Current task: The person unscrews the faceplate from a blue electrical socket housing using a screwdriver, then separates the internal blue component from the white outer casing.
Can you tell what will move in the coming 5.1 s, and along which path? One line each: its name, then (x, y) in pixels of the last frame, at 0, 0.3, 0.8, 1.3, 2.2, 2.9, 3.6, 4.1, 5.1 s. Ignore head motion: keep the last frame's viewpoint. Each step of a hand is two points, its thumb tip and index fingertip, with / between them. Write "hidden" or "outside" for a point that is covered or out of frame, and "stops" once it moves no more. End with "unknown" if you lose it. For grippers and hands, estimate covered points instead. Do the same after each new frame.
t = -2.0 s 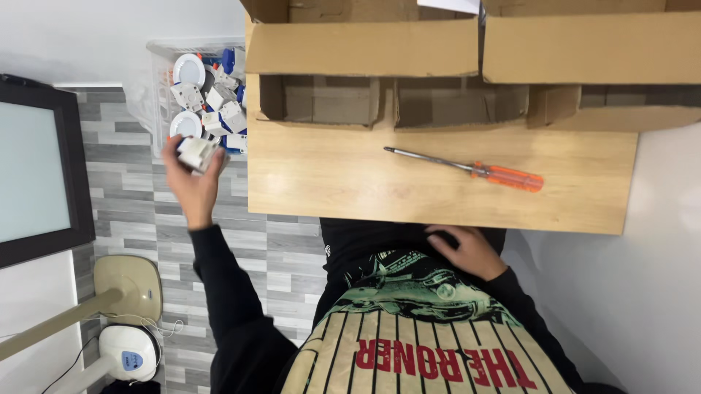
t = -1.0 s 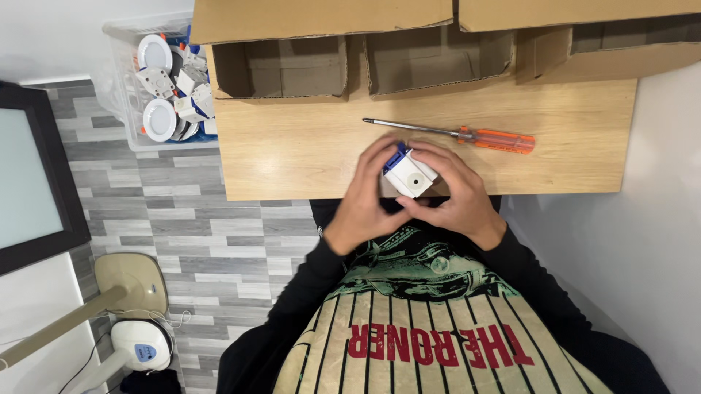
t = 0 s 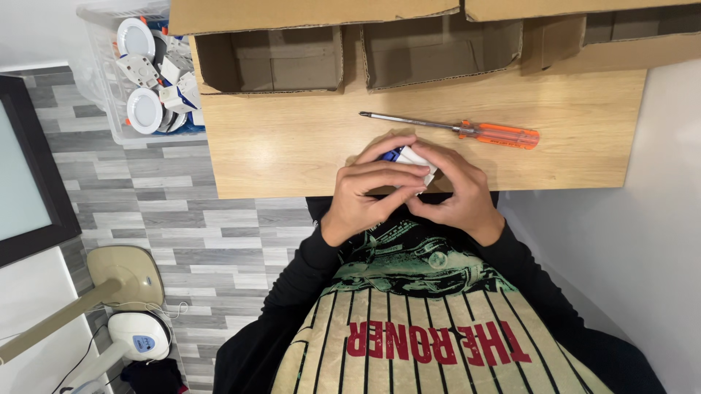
white and blue electrical socket: (411, 166) (411, 170) (421, 177) (416, 177) (414, 166) (417, 173) (414, 173) (416, 173) (399, 168)
left hand: (429, 188)/(428, 183) (433, 185)/(419, 181) (418, 184)/(436, 182) (432, 197)/(435, 179) (403, 182)/(430, 191) (407, 183)/(434, 185) (431, 196)/(424, 175) (415, 194)/(422, 190) (371, 88)/(375, 72)
right hand: (405, 188)/(415, 146) (403, 191)/(417, 149) (403, 186)/(416, 144) (400, 188)/(418, 147) (396, 186)/(415, 145) (395, 190)/(414, 148) (401, 188)/(415, 151) (394, 192)/(410, 148) (392, 196)/(411, 147)

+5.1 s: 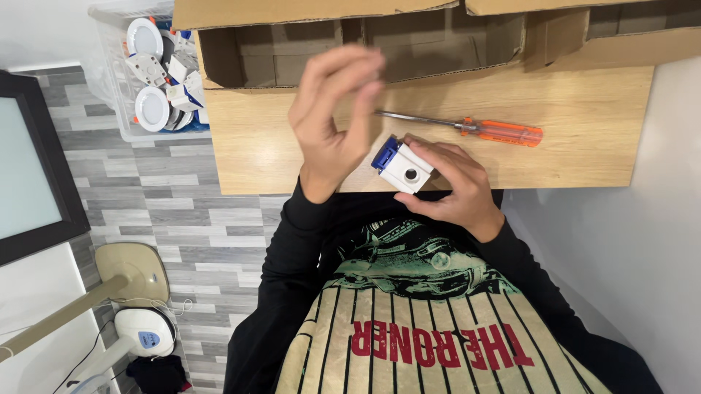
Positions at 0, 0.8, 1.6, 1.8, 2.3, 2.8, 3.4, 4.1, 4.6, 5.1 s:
white and blue electrical socket: (402, 165) (403, 165) (393, 165) (377, 155) (366, 157) (387, 144) stops
orange-handled screwdriver: (461, 126) (461, 126) (465, 126) (469, 125) (534, 140) (527, 170) (517, 167) (513, 166) (513, 169) (513, 164)
small clear plastic cap: hidden (415, 45) (428, 33) stops
left hand: (373, 82)/(377, 66) (424, 83)/(409, 67) (378, 177)/(423, 151) (377, 178)/(398, 146) (381, 185)/(370, 140) (412, 166)/(386, 128) stops
right hand: (395, 193)/(415, 144) (394, 193)/(416, 143) (487, 137)/(498, 120) (492, 136)/(503, 124) (567, 156)/(587, 142) (578, 173)/(578, 164) (566, 168)/(565, 160) (546, 183)/(554, 162) (552, 167)/(548, 161) (543, 191)/(564, 139)

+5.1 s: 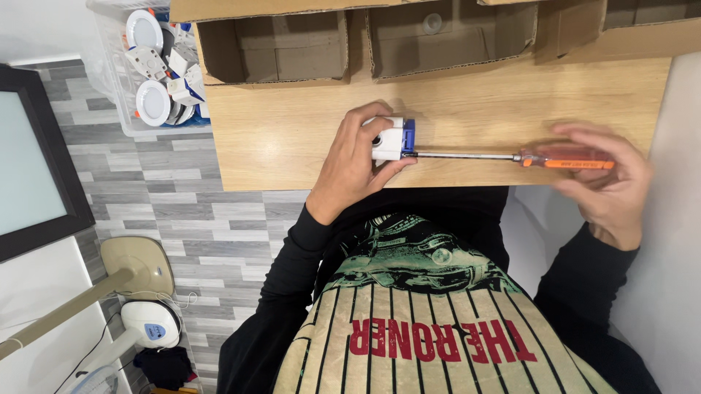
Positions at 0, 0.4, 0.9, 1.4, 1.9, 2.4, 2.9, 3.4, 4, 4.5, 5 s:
orange-handled screwdriver: (519, 158) (521, 164) (519, 164) (522, 161) (521, 164) (519, 165) (527, 165) (524, 166) (523, 168) (524, 169) (534, 170)
left hand: (416, 160)/(391, 122) (417, 162)/(389, 122) (416, 160)/(390, 121) (416, 161)/(390, 122) (417, 161)/(390, 121) (418, 160)/(390, 122) (417, 159)/(391, 122) (416, 160)/(390, 121) (416, 160)/(389, 122) (416, 159)/(389, 122) (422, 168)/(415, 141)
right hand: (550, 185)/(573, 132) (553, 167)/(563, 157) (580, 138)/(554, 151) (548, 174)/(570, 164) (558, 162)/(567, 154) (573, 138)/(554, 153) (559, 177)/(578, 169) (566, 162)/(574, 156) (565, 161)/(566, 157) (566, 163)/(561, 157) (562, 183)/(582, 171)

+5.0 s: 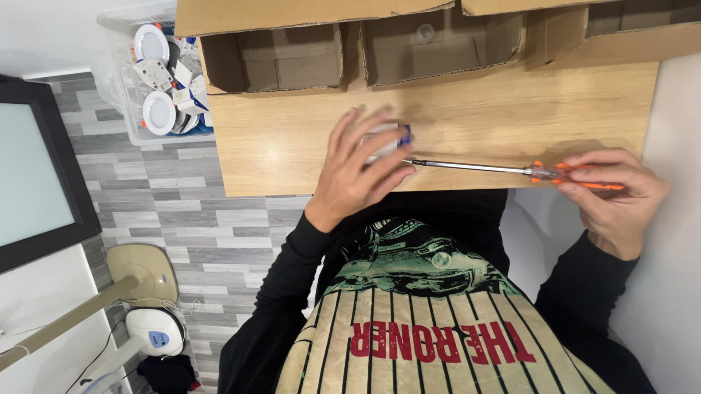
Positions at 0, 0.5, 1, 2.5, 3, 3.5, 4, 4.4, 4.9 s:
orange-handled screwdriver: (529, 172) (555, 160) (554, 156) (521, 168) (522, 163) (520, 168) stops
left hand: (419, 171)/(411, 144) (408, 100)/(407, 97) (414, 172)/(398, 120) (422, 167)/(412, 140) (421, 169)/(412, 141) (422, 168)/(412, 140) (422, 168)/(412, 140) (421, 170)/(413, 132) (424, 169)/(417, 127)
right hand: (557, 184)/(576, 172) (587, 176)/(602, 168) (589, 181)/(606, 163) (584, 155)/(567, 182) (563, 180)/(573, 159) (567, 160)/(561, 162) (578, 150)/(549, 153) (559, 177)/(573, 162) (566, 159)/(563, 160)

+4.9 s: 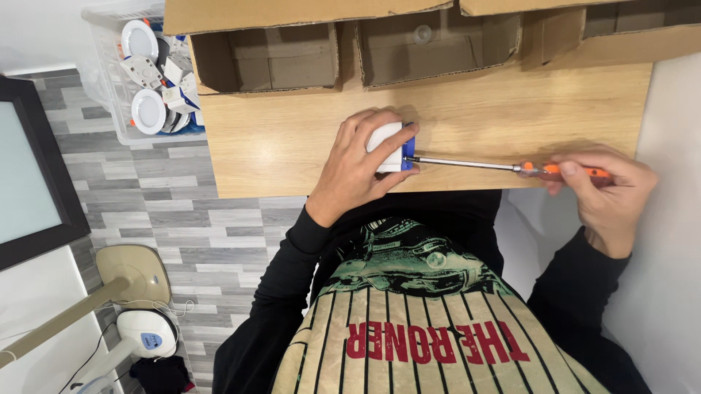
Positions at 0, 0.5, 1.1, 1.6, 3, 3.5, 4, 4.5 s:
orange-handled screwdriver: (518, 169) (518, 171) (523, 164) (521, 168) (525, 166) (544, 163) (567, 150) (567, 137)
small metal screw: (407, 159) (407, 160) (406, 160) (406, 161) (409, 157) (425, 146) (406, 37) hidden
left hand: (420, 169)/(413, 127) (419, 169)/(413, 127) (404, 163)/(415, 129) (407, 160)/(414, 129) (409, 158)/(415, 129) (420, 154)/(416, 144) (400, 64)/(383, 63) (393, 93)/(388, 82)
right hand: (561, 159)/(559, 160) (577, 150)/(553, 158) (551, 180)/(573, 159) (555, 171)/(569, 161) (564, 173)/(577, 166) (592, 176)/(599, 166) (622, 167)/(616, 158) (612, 161)/(616, 152)

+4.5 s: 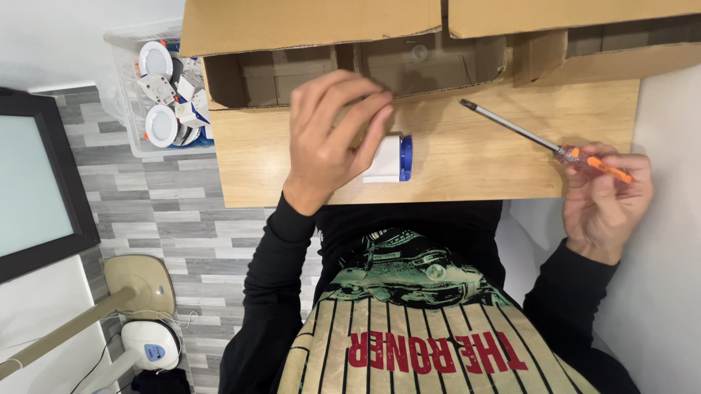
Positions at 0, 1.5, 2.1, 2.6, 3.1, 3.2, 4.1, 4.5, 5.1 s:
orange-handled screwdriver: (561, 151) (553, 163) (548, 163) (551, 163) (554, 160) (555, 160) (557, 152) (552, 174) (537, 180)
small metal screw: hidden hidden hidden hidden (323, 69) (283, 71) (293, 71) stops
left hand: (389, 110)/(385, 100) (383, 60)/(390, 68) (425, 55)/(437, 57) (431, 62)/(446, 58) (317, 73)/(326, 69) (272, 71)/(275, 73) (405, 201)/(405, 134) (406, 185)/(401, 139) (408, 187)/(402, 170)

